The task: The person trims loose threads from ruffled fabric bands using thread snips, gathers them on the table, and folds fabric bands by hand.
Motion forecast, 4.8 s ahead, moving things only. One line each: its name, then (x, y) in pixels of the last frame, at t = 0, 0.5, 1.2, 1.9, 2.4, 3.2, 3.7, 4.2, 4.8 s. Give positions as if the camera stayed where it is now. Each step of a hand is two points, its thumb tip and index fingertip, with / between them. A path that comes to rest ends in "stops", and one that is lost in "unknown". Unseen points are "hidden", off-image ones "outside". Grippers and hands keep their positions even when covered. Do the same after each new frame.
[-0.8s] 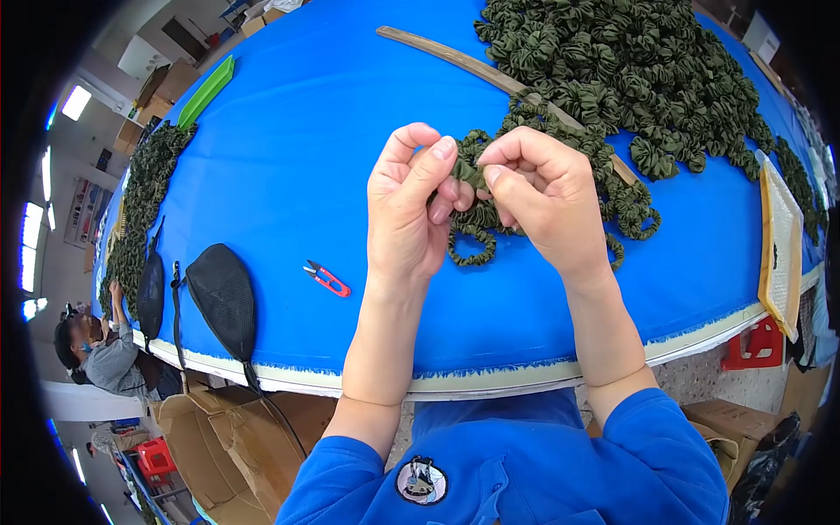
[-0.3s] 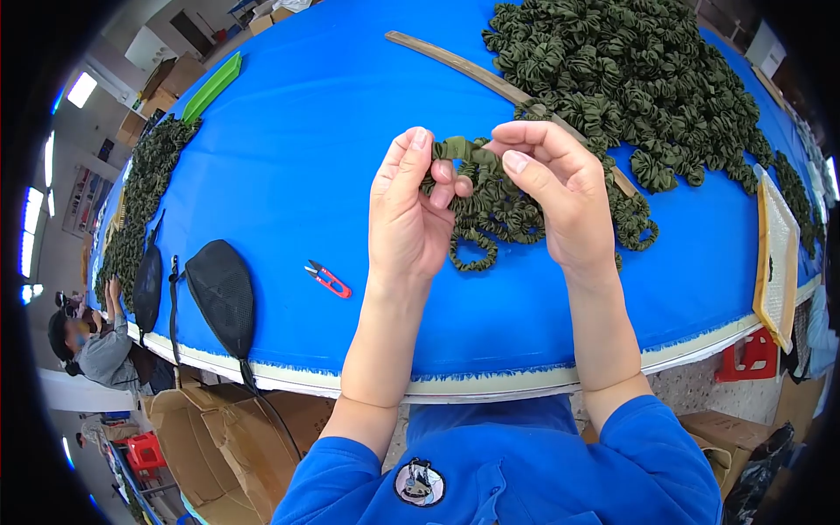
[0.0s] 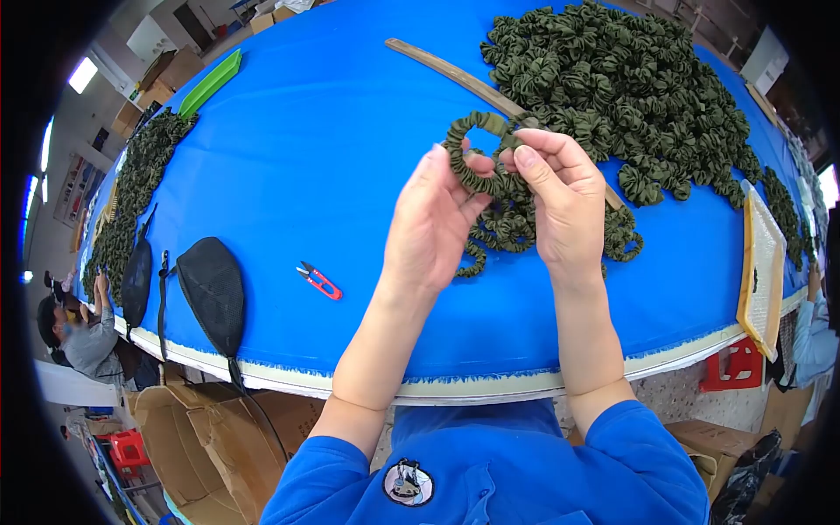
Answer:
green ruffled fabric band: (480, 152) (467, 141) (442, 210) (507, 297) (662, 288) stops
green ruffled fabric band: (596, 273) (596, 273) (596, 273) (596, 273) (596, 273) (630, 281) (562, 318) (544, 312) (521, 327)
left hand: (442, 151)/(461, 140) (430, 159)/(444, 135) (394, 206)/(416, 179) (471, 270)/(489, 256) (523, 298)/(527, 283) unknown
right hand: (522, 155)/(517, 136) (505, 164)/(491, 152) (481, 205)/(468, 188) (512, 276)/(506, 262) (679, 276)/(677, 272) (611, 290)/(614, 278) (570, 318)/(563, 306) (565, 306)/(553, 290) (549, 303)/(540, 284)

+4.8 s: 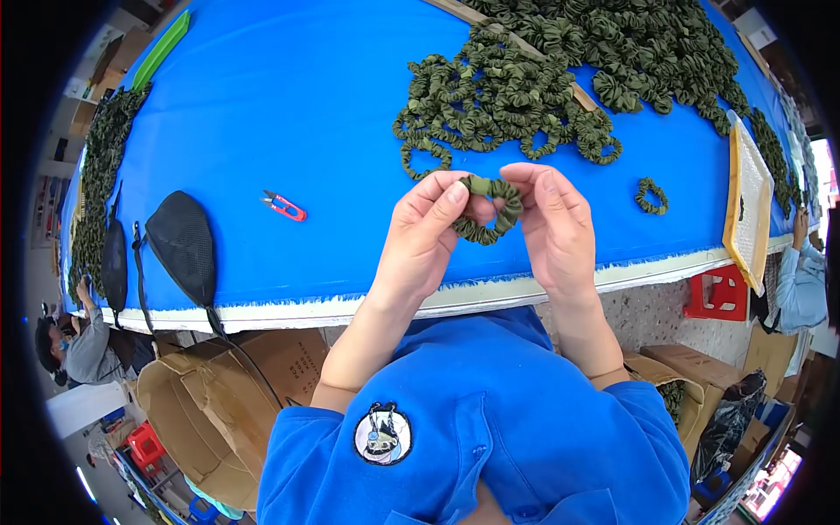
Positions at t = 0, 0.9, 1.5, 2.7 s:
green ruffled fabric band: (486, 210) (447, 224) (471, 255) (429, 234)
left hand: (458, 191)/(474, 177) (399, 194)/(401, 189) (463, 216)/(458, 207) (382, 183)/(384, 162)
right hand: (519, 191)/(508, 172) (482, 221)/(484, 211) (476, 227)/(480, 223) (478, 207)/(476, 213)

